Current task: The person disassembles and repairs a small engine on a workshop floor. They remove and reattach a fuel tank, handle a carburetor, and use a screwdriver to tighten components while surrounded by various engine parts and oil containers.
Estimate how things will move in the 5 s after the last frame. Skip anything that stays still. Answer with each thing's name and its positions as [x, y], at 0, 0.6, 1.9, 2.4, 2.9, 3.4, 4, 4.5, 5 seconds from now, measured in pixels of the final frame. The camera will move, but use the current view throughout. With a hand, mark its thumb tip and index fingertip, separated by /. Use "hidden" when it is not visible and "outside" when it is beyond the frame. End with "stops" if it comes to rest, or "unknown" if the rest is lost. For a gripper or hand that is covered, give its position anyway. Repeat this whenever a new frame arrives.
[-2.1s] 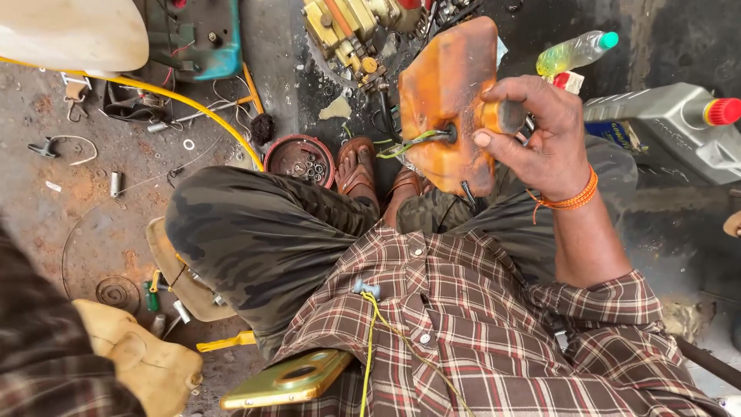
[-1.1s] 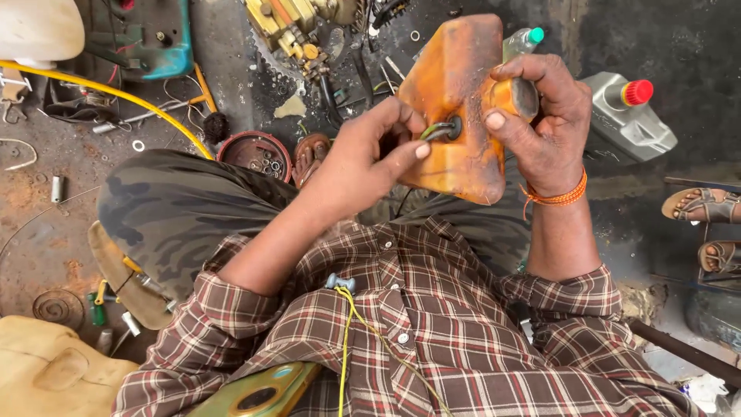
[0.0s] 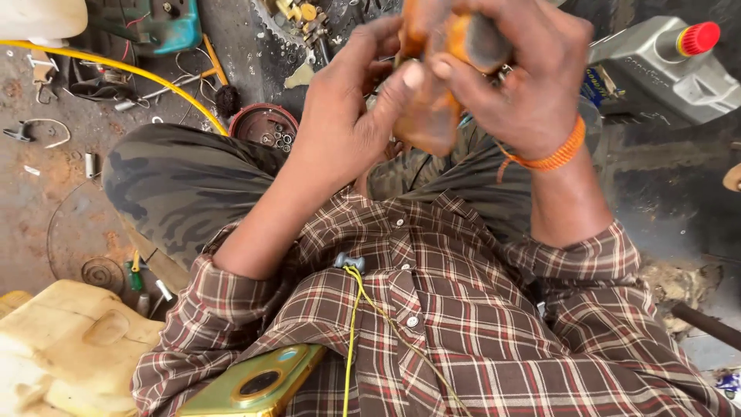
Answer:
orange plastic fuel tank with fuel lines: [440, 72] [370, 64] [437, 105] [409, 78] [400, 75] stops
red engine with yellow pump: [301, 14] [301, 14] [301, 14] [301, 14] outside outside outside outside outside
left hand: [424, 87]/[398, 21] [365, 118]/[323, 13] [416, 145]/[429, 109] [391, 97]/[401, 77] [447, 45]/[444, 22] outside outside outside outside
right hand: [447, 64]/[472, 16] [446, 64]/[450, 41] outside outside outside outside outside outside outside

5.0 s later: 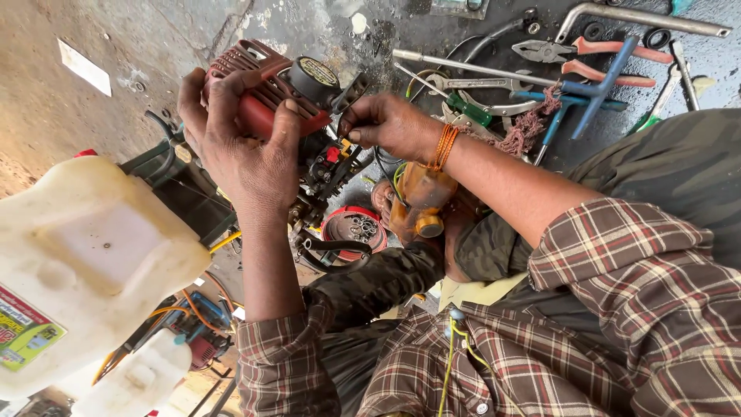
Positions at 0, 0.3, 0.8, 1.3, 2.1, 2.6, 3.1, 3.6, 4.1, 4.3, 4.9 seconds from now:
orange plastic fuel tank with fuel lines: [424, 199] [424, 199] [424, 199] [424, 199] [405, 213] [398, 225] [397, 212] [395, 205] [395, 203] [397, 201] [401, 200]
red engine with yellow pump: [266, 114] [261, 110] [292, 115] [258, 159] stops
left hand: [286, 108]/[256, 81] [286, 106]/[256, 80] [292, 105]/[247, 104] [382, 228]/[363, 218] [417, 258]/[413, 242] [415, 255]/[407, 240] [393, 243]/[392, 218] [396, 239]/[392, 221] [403, 239]/[395, 212] [408, 239]/[402, 215] [416, 236]/[402, 201]
right hand: [349, 138]/[344, 135] [349, 132]/[343, 128] [353, 138]/[346, 131] [431, 119]/[434, 112] [472, 156]/[456, 147] [401, 69]/[396, 72] [378, 114]/[364, 110] [347, 146]/[345, 139] [342, 147]/[342, 156] [342, 146]/[341, 153] [340, 146]/[339, 149]

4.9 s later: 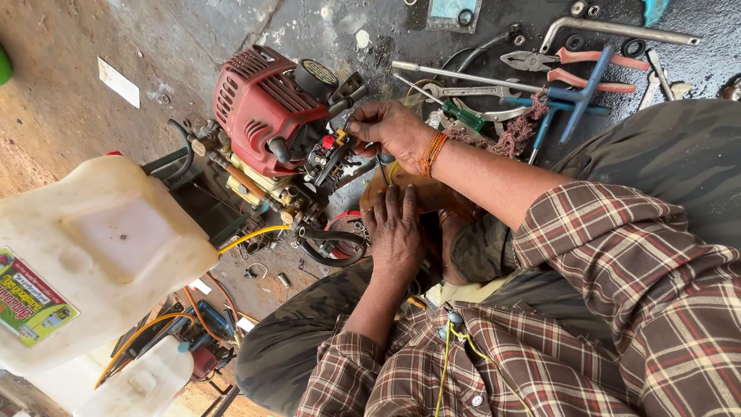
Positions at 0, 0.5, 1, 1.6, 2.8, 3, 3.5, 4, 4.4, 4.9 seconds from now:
orange plastic fuel tank with fuel lines: [405, 188] [406, 183] [421, 219] stops
red engine with yellow pump: [266, 125] [266, 125] [296, 129] [288, 137] [288, 152] stops
left hand: [417, 219]/[406, 185] [402, 198]/[384, 174] [312, 185]/[344, 155] [321, 189]/[328, 163] [316, 191]/[329, 163] [319, 188]/[332, 161] stops
right hand: [351, 125]/[350, 129] [355, 121]/[352, 121] [429, 168]/[427, 151] [423, 188]/[419, 171] stops

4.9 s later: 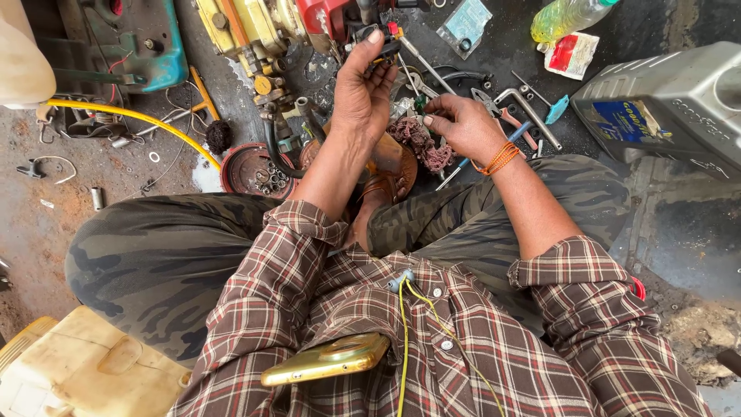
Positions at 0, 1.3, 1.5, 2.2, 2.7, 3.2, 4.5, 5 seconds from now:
red engine with yellow pump: [304, 16] [307, 20] [310, 28] [308, 36] [315, 33] [313, 13] [307, 42] [306, 41]
left hand: [371, 44]/[377, 43] [376, 51]/[384, 47] [376, 54]/[385, 50] [375, 57]/[384, 50] [358, 52]/[382, 49] [357, 48]/[383, 47] [353, 56]/[382, 48] [352, 54]/[382, 49]

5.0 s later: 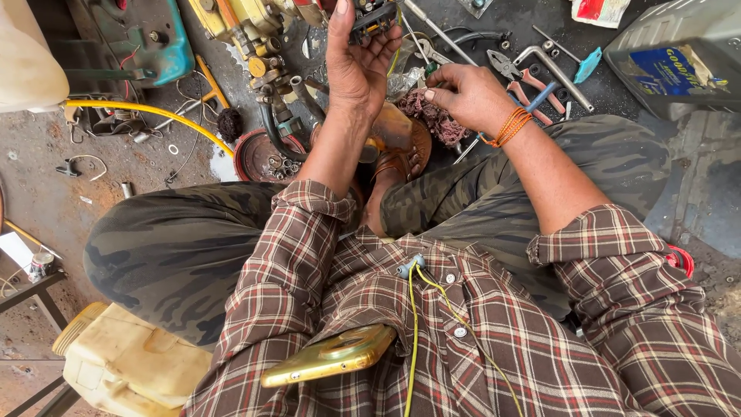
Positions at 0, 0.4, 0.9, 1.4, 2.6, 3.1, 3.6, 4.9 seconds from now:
red engine with yellow pump: [293, 12] [292, 8] [294, 7] [292, 4] [289, 2] [287, 0] outside outside
pink cloth rag: [432, 117] [432, 117] [432, 117] [432, 117] [432, 117] [432, 117] [410, 107] [482, 92]
left hand: [340, 18]/[376, 11] [339, 19]/[376, 13] [338, 22]/[378, 14] [337, 21]/[375, 16] [335, 21]/[374, 16] [333, 22]/[371, 13] [327, 22]/[365, 13] outside
right hand: [426, 95]/[432, 85] [426, 95]/[433, 83] [425, 97]/[432, 86] [423, 99]/[430, 87] [423, 98]/[430, 85] [421, 97]/[428, 85] [422, 131]/[414, 115] [672, 160]/[717, 132]

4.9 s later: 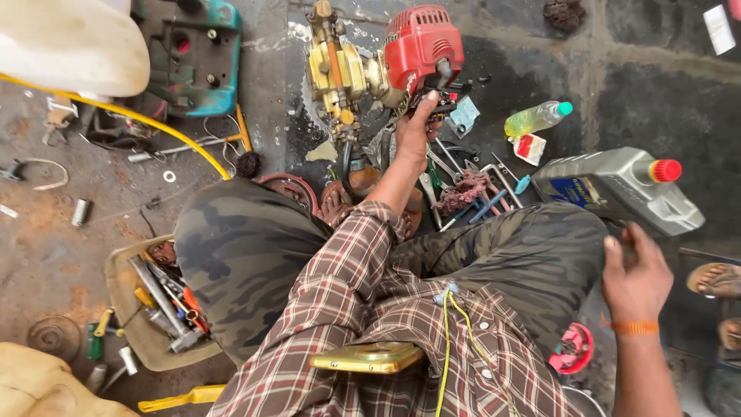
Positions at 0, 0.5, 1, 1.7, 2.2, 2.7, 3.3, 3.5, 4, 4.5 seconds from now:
red engine with yellow pump: [396, 64] [365, 93] [365, 90] [381, 77] [384, 79] [381, 84] [382, 79] [381, 78] [384, 78] [391, 75]
left hand: [431, 99]/[432, 101] [425, 90]/[429, 95] [412, 99]/[424, 97] [413, 108]/[417, 115] [418, 112]/[421, 117] [418, 112]/[417, 117] [420, 110]/[417, 116] [419, 107]/[416, 113] [418, 113]/[420, 116] [422, 116]/[423, 117]
right hand: [606, 243]/[626, 231] [665, 268]/[660, 257] [673, 266]/[660, 242] [647, 267]/[639, 250] [631, 249]/[626, 231] [633, 237]/[631, 221] [638, 234]/[631, 219] [627, 233]/[626, 217] [611, 224]/[609, 210] [617, 227]/[613, 212]

